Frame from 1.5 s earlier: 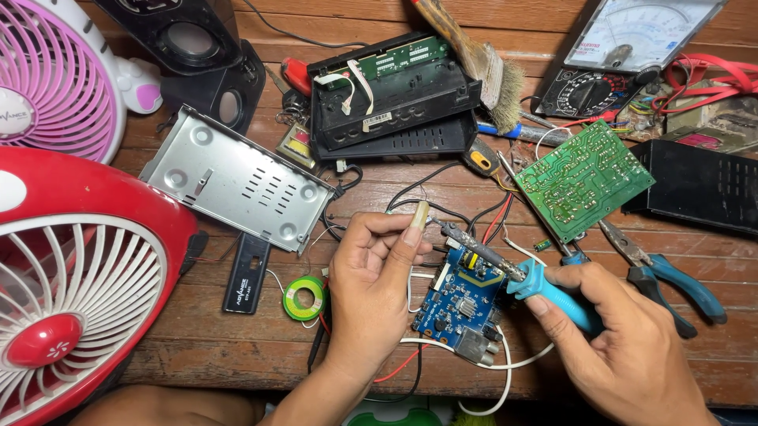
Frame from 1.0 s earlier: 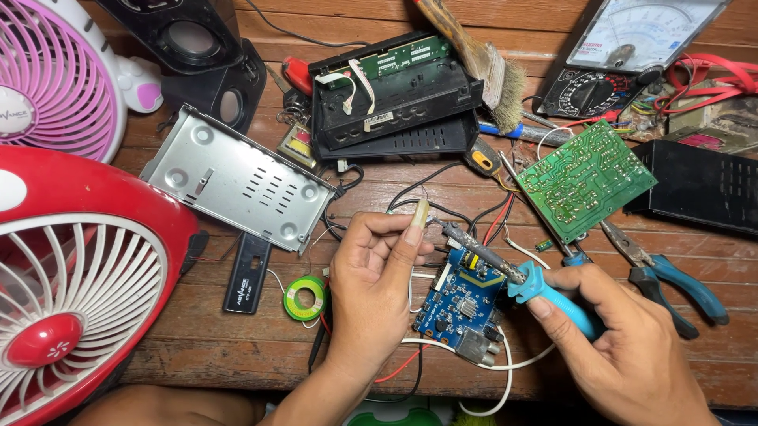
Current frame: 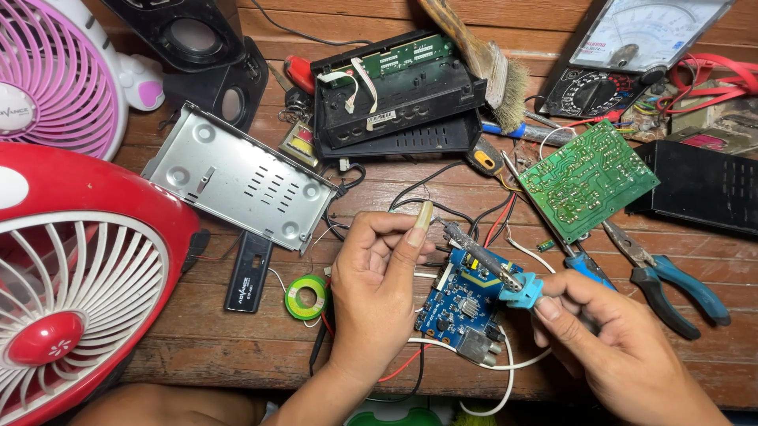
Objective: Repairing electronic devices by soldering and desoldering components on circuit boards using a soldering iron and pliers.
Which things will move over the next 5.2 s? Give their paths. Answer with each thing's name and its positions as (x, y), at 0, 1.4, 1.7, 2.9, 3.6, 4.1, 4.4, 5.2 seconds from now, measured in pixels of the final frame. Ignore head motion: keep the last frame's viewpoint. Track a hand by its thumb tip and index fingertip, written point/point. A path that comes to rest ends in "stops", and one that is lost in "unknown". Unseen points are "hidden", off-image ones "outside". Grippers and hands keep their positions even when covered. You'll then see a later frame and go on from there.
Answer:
light blue soldering iron: (522, 290) (539, 280) (537, 281) (549, 276) (551, 275) (557, 276) (547, 284) (560, 281)
right hand: (540, 304)/(530, 322) (545, 288)/(560, 290) (544, 289)/(558, 288) (559, 283)/(570, 284) (556, 289)/(570, 271) (557, 292)/(588, 278) (550, 300)/(576, 291) (571, 294)/(594, 287)

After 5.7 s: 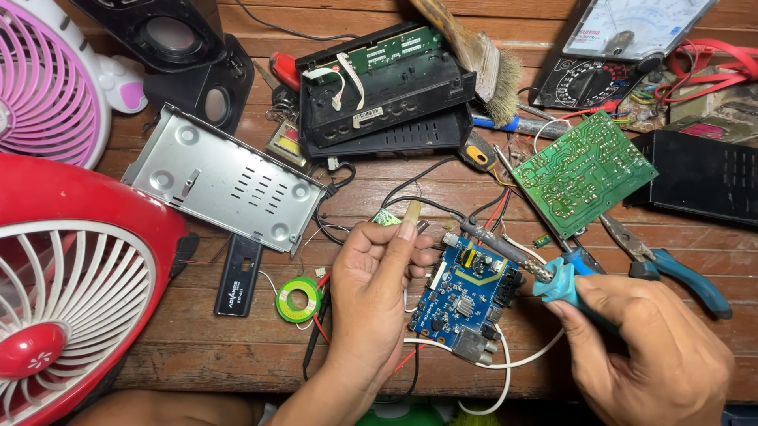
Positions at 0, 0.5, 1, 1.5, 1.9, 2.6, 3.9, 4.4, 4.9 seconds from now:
light blue soldering iron: (557, 282) (545, 285) (543, 286) (550, 279) (573, 271) (750, 247) outside stops
blue and black needle-nose pliers: (649, 260) (649, 260) (649, 260) (649, 260) (649, 260) (649, 260) (649, 260) (663, 263) (606, 350)
left hand: (408, 227)/(407, 236) (414, 232)/(414, 239) (413, 230)/(414, 240) (421, 236)/(418, 242) (413, 230)/(410, 240) (414, 231)/(412, 238) (458, 257)/(451, 247) (465, 268)/(467, 259) (473, 280)/(481, 271)
right hand: (555, 295)/(586, 298) (545, 298)/(566, 295) (547, 297)/(563, 297) (552, 291)/(573, 296) (574, 280)/(602, 283) (719, 265)/(749, 257) (658, 291)/(685, 258) (660, 288)/(676, 244) (589, 374)/(577, 325)

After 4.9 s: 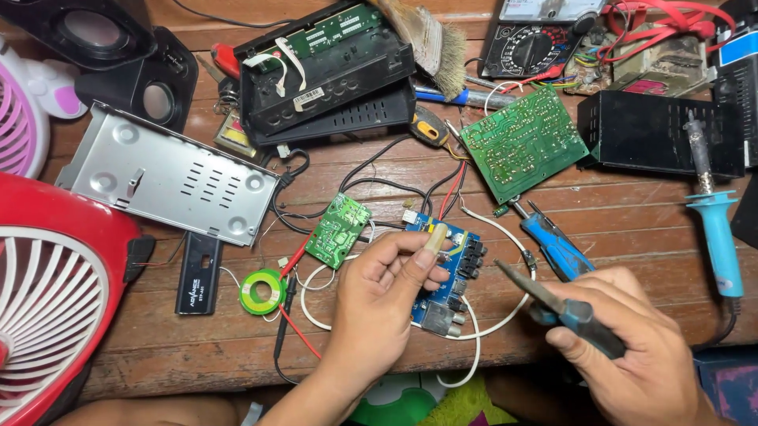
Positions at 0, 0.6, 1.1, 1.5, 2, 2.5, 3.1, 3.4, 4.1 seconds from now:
blue and black needle-nose pliers: (566, 310) (505, 333) (506, 333) (502, 337) (497, 341) (492, 335) (501, 336) (504, 341) (494, 337)
small black capacitor: hidden (437, 268) (445, 277) stops
left hand: (431, 254)/(440, 245) (427, 252)/(448, 266) (436, 261)/(457, 275) (439, 264)/(455, 278) (435, 263)/(451, 278) (434, 258)/(455, 273) (433, 258)/(454, 272) (440, 263)/(456, 281) (436, 259)/(453, 280)
right hand: (551, 335)/(539, 289) (514, 354)/(491, 357) (517, 354)/(486, 360) (514, 351)/(470, 352) (508, 352)/(484, 375) (497, 354)/(464, 351) (509, 352)/(480, 359) (513, 357)/(478, 361) (498, 353)/(472, 360)

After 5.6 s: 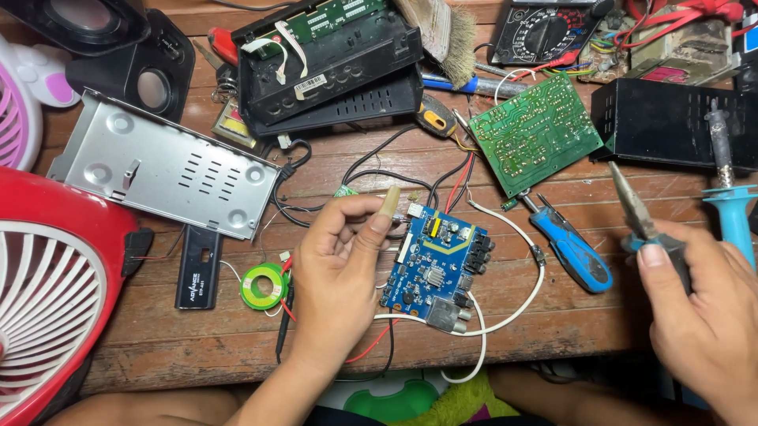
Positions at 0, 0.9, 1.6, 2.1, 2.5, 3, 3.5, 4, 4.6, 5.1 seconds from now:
blue and black needle-nose pliers: (649, 239) (624, 241) (626, 240) (623, 241) (622, 238) (622, 228) stops
blue circuit board: (436, 270) (436, 270) (436, 270) (436, 270) (436, 270) (436, 270) (436, 270) (417, 270) (432, 273) (443, 277)
left hand: (385, 215)/(387, 211) (410, 226)/(417, 229) (410, 228)/(414, 223) (412, 228)/(418, 224) (414, 231)/(414, 233) (418, 232)/(420, 236) (444, 261)/(447, 259) (413, 265)/(394, 242) (409, 262)/(406, 238) (413, 250)/(416, 241)
right hand: (653, 253)/(642, 229) (619, 260)/(641, 253) (616, 258)/(639, 237) (612, 253)/(643, 237) (610, 250)/(645, 237) (619, 233)/(645, 210) (453, 285)/(467, 236) (455, 253)/(459, 239) (471, 258)/(465, 242) (452, 235)/(446, 228)

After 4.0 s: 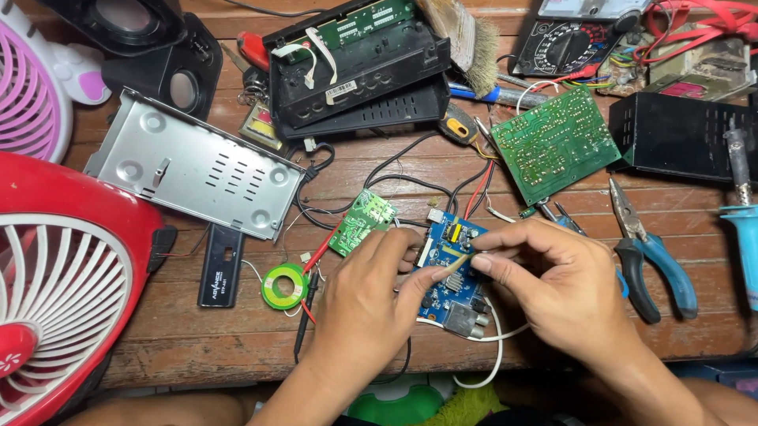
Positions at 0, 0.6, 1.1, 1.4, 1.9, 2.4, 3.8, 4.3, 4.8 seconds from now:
blue circuit board: (455, 275) (461, 278) (469, 281) (470, 280) (469, 280) (471, 281) (471, 270) (470, 247) (469, 246)
small black capacitor: (471, 254) (478, 259) (464, 243) hidden hidden hidden (464, 269) (469, 264) (469, 266)
left hand: (438, 270)/(419, 247) (432, 267)/(429, 243) (437, 255)/(439, 247) (441, 253)/(441, 245) (440, 250)/(439, 245) (443, 249)/(440, 243) (447, 256)/(433, 238) (442, 268)/(414, 233) (441, 269)/(407, 210)
right hand: (478, 259)/(482, 246) (492, 265)/(486, 249) (476, 241)/(469, 234) (468, 243)/(460, 237) (465, 242)/(456, 234) (468, 240)/(458, 234) (477, 277)/(475, 256) (477, 273)/(498, 234) (478, 276)/(503, 235)

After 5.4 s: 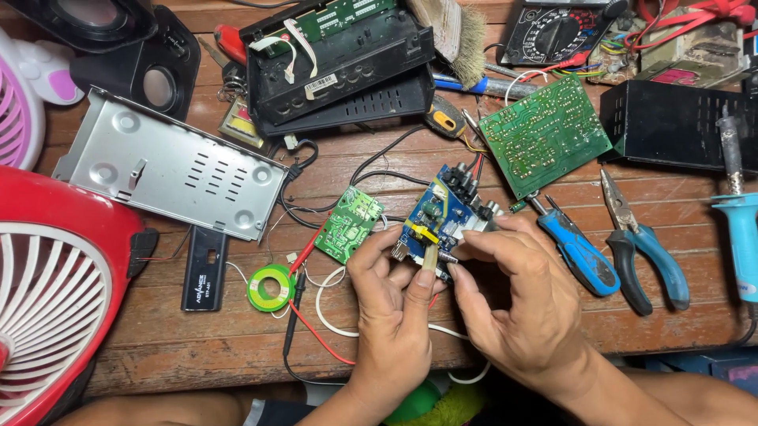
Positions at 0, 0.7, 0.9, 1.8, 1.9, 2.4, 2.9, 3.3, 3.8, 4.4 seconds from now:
left hand: (427, 273)/(395, 234) (412, 273)/(397, 237) (413, 273)/(399, 238) (416, 278)/(404, 242) (420, 280)/(406, 245) stops
right hand: (455, 267)/(475, 235) (454, 267)/(477, 237) (458, 268)/(481, 235) (463, 274)/(502, 218) (464, 272)/(505, 216) (461, 275)/(503, 219) stops

